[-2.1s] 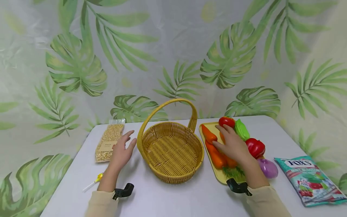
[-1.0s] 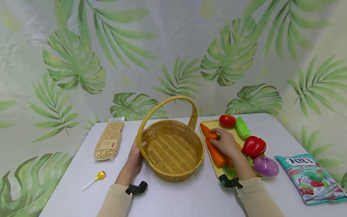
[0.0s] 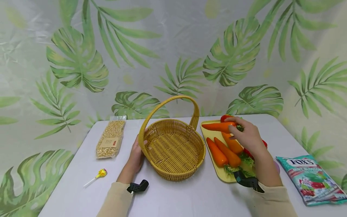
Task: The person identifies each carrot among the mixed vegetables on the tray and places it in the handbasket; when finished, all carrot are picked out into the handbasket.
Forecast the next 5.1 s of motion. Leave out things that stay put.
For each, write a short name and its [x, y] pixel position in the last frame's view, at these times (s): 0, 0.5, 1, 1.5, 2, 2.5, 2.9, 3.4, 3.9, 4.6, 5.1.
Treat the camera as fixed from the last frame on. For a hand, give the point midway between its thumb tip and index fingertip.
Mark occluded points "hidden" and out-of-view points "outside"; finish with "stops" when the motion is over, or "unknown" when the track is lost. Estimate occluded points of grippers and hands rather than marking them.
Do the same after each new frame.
orange carrot with green top: [221, 127] [205, 133] [185, 142] [170, 150] [165, 155] [163, 155] [167, 153] stops
right hand: [228, 123] [213, 129] [193, 141] [177, 150] [171, 158] [170, 156] [176, 148] [196, 134] [210, 134] [219, 142] [218, 148]

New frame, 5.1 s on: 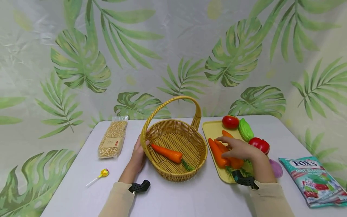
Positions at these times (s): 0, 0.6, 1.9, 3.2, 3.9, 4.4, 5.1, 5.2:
orange carrot with green top: [229, 153] [229, 153] [224, 140] [211, 146] [195, 140] [189, 141] [182, 143] [180, 144]
right hand: [219, 148] [224, 150] [224, 143] [209, 149] [196, 146] [192, 146] [184, 146] [182, 146]

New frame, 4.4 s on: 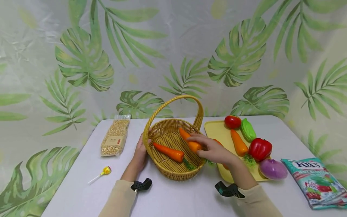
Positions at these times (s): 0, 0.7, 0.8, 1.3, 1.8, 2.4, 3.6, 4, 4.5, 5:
orange carrot with green top: [191, 140] [184, 143] [183, 143] [180, 144] [178, 144] stops
right hand: [194, 145] [186, 145] [184, 146] [181, 147] [179, 148] [178, 148] [182, 143] [182, 141] [193, 136] [206, 131]

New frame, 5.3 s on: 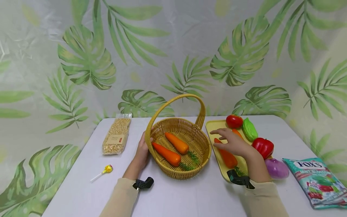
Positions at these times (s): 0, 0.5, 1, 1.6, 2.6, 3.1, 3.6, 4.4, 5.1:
orange carrot with green top: [226, 154] [227, 153] [224, 153] [225, 154] [219, 140] [217, 142] [216, 144] [211, 141] [206, 138]
right hand: [214, 138] [219, 148] [219, 150] [219, 154] [217, 139] [216, 142] [215, 142] [213, 146] [210, 141]

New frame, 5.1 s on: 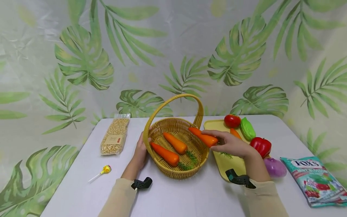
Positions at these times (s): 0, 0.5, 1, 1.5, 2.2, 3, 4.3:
orange carrot with green top: [204, 137] [204, 135] [201, 134] [199, 134] [197, 134] [195, 134] [189, 136]
right hand: [208, 140] [206, 137] [203, 137] [201, 136] [200, 136] [199, 136] [197, 137]

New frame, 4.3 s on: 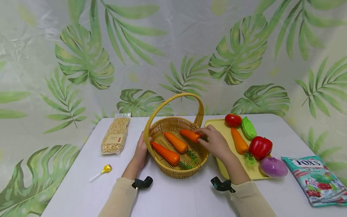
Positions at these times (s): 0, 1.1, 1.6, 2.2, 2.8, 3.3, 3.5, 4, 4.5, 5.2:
orange carrot with green top: [240, 141] [240, 141] [240, 141] [240, 141] [234, 139] [229, 137] [229, 137] [227, 137] [224, 136] [219, 133]
right hand: [198, 137] [197, 139] [198, 138] [215, 130] [224, 134] [223, 142] [223, 142] [222, 143] [220, 141] [216, 135]

